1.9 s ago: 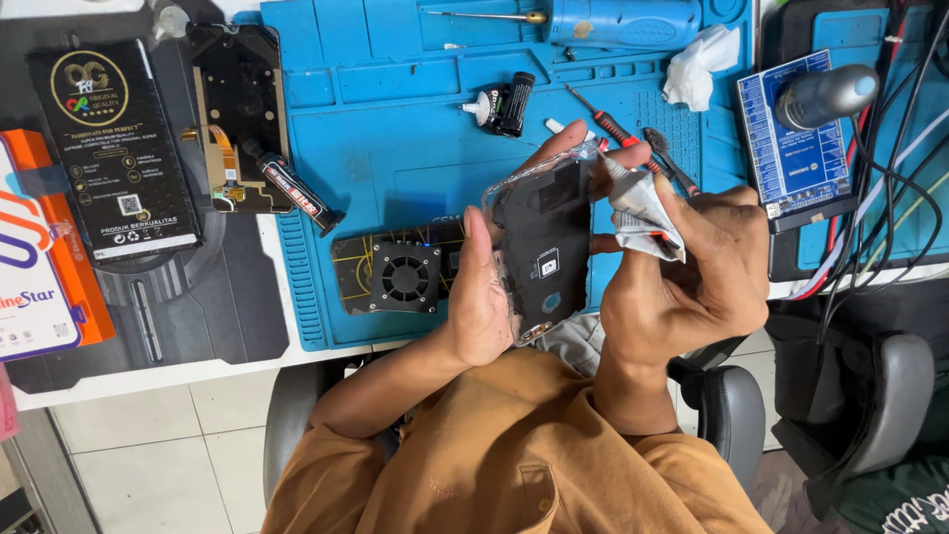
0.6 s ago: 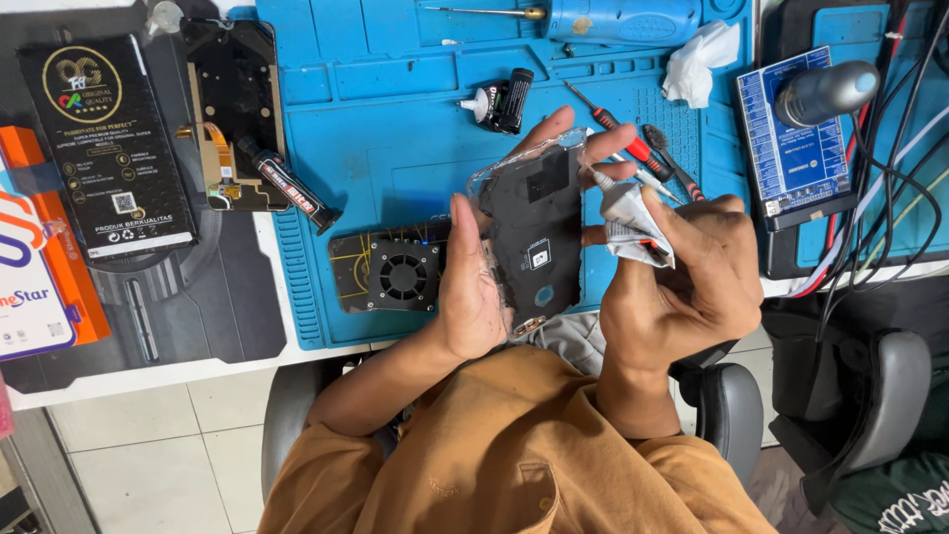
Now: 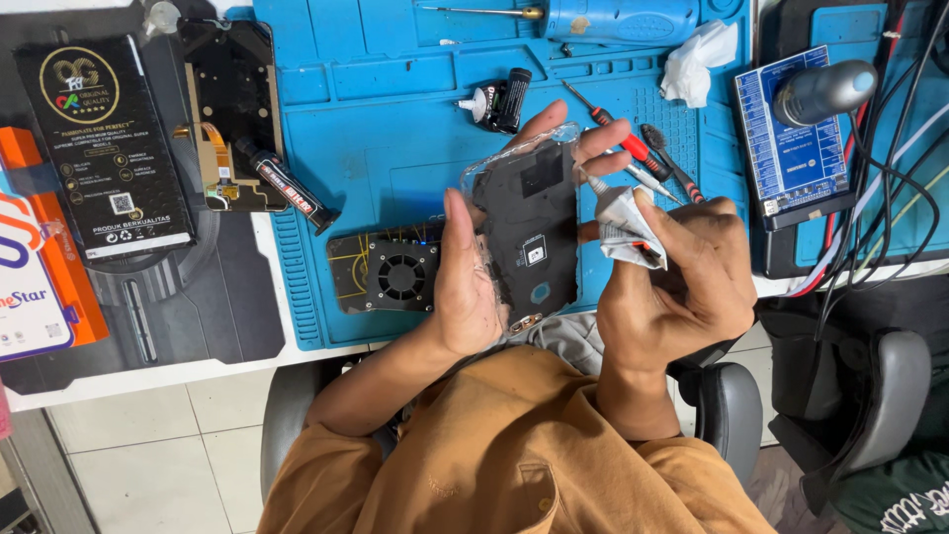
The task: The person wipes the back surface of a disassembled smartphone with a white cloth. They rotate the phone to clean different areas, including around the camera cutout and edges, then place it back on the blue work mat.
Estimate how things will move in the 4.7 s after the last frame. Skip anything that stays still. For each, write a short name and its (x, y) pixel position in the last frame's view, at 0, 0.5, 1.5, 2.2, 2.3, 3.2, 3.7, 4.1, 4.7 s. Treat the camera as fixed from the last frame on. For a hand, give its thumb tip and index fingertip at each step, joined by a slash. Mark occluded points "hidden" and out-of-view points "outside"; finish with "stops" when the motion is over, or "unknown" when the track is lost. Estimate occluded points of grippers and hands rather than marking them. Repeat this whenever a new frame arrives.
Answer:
black phone back cover: (528, 231) (531, 231) (521, 226) (515, 221) (515, 222) (474, 217) (410, 179) (253, 194) (128, 264)
crumpled white glue tube: (627, 227) (630, 223) (619, 231) (612, 237) (614, 234) (658, 200) (584, 220) (474, 302) (429, 310)
left hand: (435, 193)/(556, 117) (442, 192)/(561, 120) (429, 190)/(546, 113) (422, 188)/(536, 106) (424, 191)/(537, 109) (393, 138)/(511, 86) (313, 142)/(438, 97) (158, 234)/(256, 114) (101, 364)/(130, 184)
right hand: (625, 227)/(648, 195) (629, 218)/(650, 191) (620, 229)/(641, 199) (617, 237)/(633, 203) (617, 236)/(634, 202) (646, 237)/(654, 159) (559, 251)/(550, 182) (444, 309)/(451, 273) (400, 290)/(421, 279)

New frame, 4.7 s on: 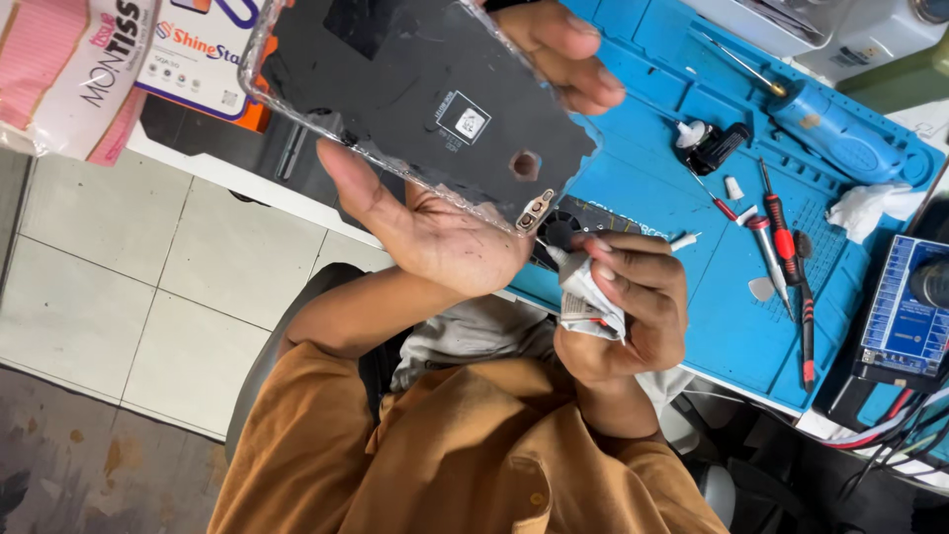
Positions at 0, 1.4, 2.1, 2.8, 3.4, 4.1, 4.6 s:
black phone back cover: (418, 92) (465, 73) (506, 68) (524, 69) (531, 69) (536, 71) (548, 71)
crumpled white glue tube: (586, 295) (593, 282) (607, 277) (606, 276) (610, 276) (615, 273) (626, 272)
left hand: (304, 160)/(506, 27) (349, 105)/(552, 36) (378, 69)/(594, 36) (402, 45)/(604, 33) (408, 39)/(606, 37) (414, 34)/(615, 35) (423, 30)/(628, 33)
right hand: (567, 261)/(601, 265) (573, 266)/(605, 260) (585, 273)/(619, 259) (584, 261)/(619, 259) (596, 253)/(626, 260) (612, 260)/(634, 257) (626, 266)/(647, 259)

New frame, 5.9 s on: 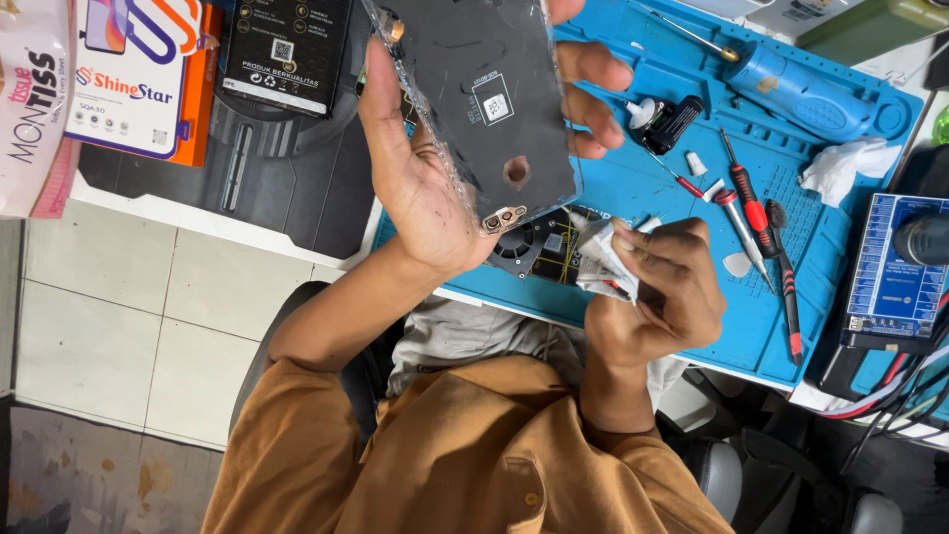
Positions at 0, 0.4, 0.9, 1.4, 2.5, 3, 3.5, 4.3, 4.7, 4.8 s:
black phone back cover: hidden (480, 83) (483, 84) (483, 83) (513, 95) (510, 113) (515, 119) (522, 122) (532, 128) (530, 127)
crumpled white glue tube: (605, 261) (609, 261) (615, 258) (612, 261) (670, 258) (684, 256) (724, 239) (682, 245) (678, 274) (670, 271)
right hand: (612, 249)/(623, 245) (618, 248)/(629, 244) (622, 239)/(635, 243) (618, 252)/(635, 244) (693, 274)/(678, 205) (675, 248)/(684, 214) (791, 244)/(731, 185) (672, 263)/(684, 189) (669, 266)/(649, 210) (676, 275)/(653, 216)

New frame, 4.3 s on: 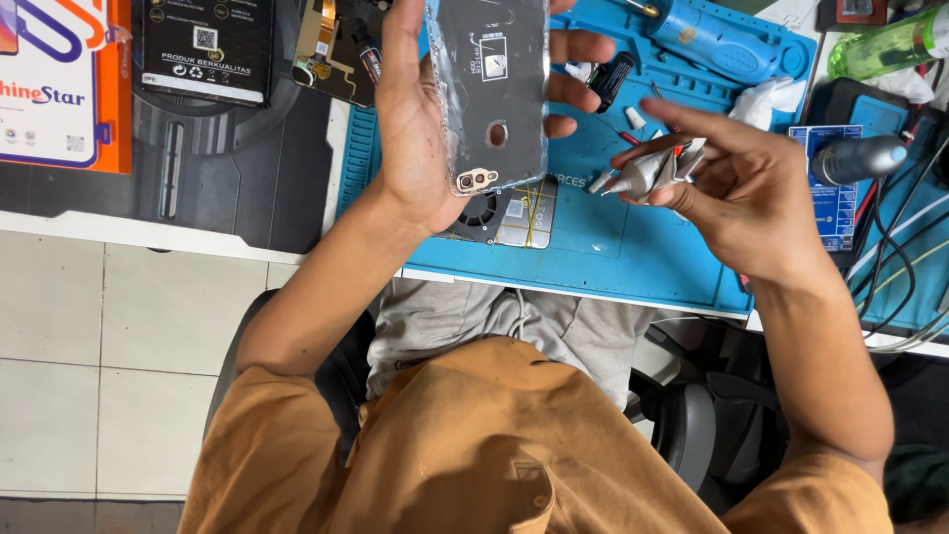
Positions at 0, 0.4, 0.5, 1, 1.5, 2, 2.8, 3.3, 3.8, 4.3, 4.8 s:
black phone back cover: (489, 64) (501, 66) (499, 64) (512, 58) (514, 54) (513, 54) (514, 54) (518, 60) (525, 64) (529, 65) (538, 70)
crumpled white glue tube: (652, 171) (657, 191) (649, 192) (636, 197) (606, 202) (604, 201) (610, 197) (610, 202) (609, 202) (605, 204) (595, 217)
left hand: outside/(562, 13) outside/(574, 27) outside/(575, 23) outside/(587, 21) outside/(589, 16) outside/(587, 16) outside/(588, 17) outside/(583, 26) outside/(574, 28) outside/(573, 32) outside/(586, 46)
right hand: (646, 190)/(646, 117) (647, 187)/(622, 134) (654, 197)/(626, 140) (609, 190)/(617, 149) (598, 193)/(604, 161) (605, 196)/(606, 167) (617, 193)/(611, 164) (628, 197)/(616, 171) (618, 195)/(613, 172) (616, 193)/(608, 173) (610, 204)/(602, 187)

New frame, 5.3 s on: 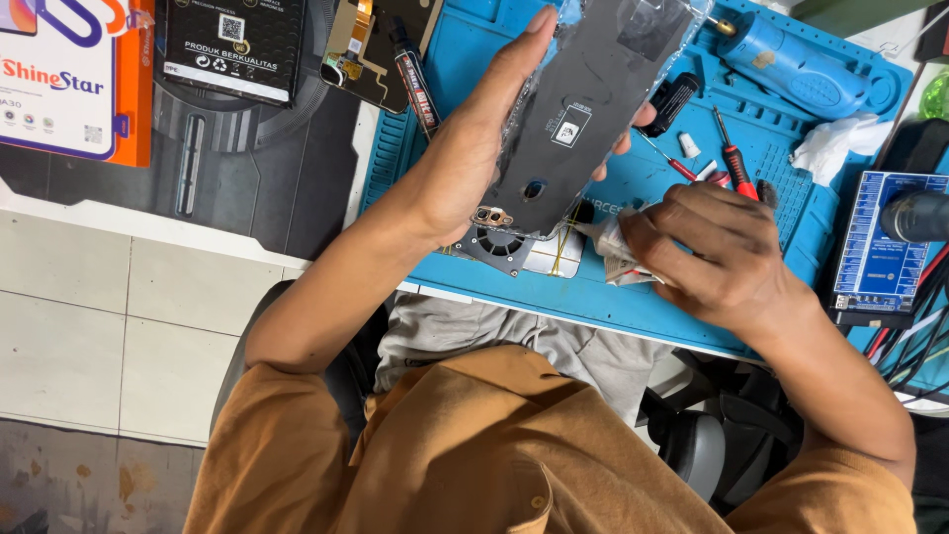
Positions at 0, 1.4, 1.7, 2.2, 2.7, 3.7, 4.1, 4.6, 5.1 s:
black phone back cover: (586, 104) (601, 118) (600, 119) (602, 124) (600, 127) (601, 132) (599, 132) (603, 131) (637, 153)
crumpled white glue tube: (621, 251) (637, 235) (643, 232) (651, 231) (655, 229) (669, 223) (662, 229) (841, 176) (849, 230)
left hand: (539, 11)/(641, 78) (565, 39)/(649, 98) (568, 41)/(650, 100) (566, 55)/(646, 107) (565, 58)/(650, 103) (567, 65)/(649, 112) (566, 63)/(649, 113) (548, 43)/(655, 114) (582, 64)/(701, 133)
right hand: (635, 232)/(632, 224) (643, 237)/(651, 217) (647, 233)/(651, 212) (653, 231)/(664, 210) (660, 219)/(668, 208) (674, 219)/(685, 201) (666, 214)/(683, 203) (795, 199)/(809, 173) (858, 249)/(843, 193)

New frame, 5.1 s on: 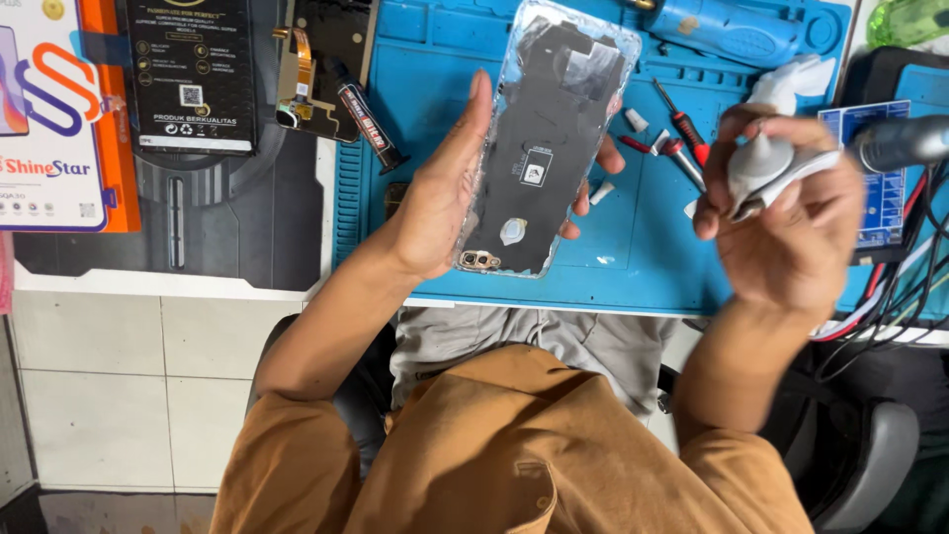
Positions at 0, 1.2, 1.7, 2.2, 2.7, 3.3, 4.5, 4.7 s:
black phone back cover: (544, 142) (539, 140) (541, 136) (543, 137) (547, 141) (557, 149) (565, 157) (565, 159)
crumpled white glue tube: (771, 171) (674, 181) (656, 182) (655, 184) (655, 189) (665, 198) (675, 199) (686, 186)
left hand: (467, 76)/(601, 112) (463, 92)/(582, 99) (464, 88)/(578, 95) (468, 90)/(582, 97) (472, 93)/(592, 99) (485, 91)/(593, 112) (497, 106)/(602, 136) (497, 105)/(602, 131)
right hand: (781, 187)/(759, 136) (668, 189)/(666, 134) (661, 176)/(659, 163) (655, 175)/(659, 169) (652, 177)/(657, 170) (656, 184)/(663, 176) (666, 180)/(675, 179) (671, 175)/(683, 169)

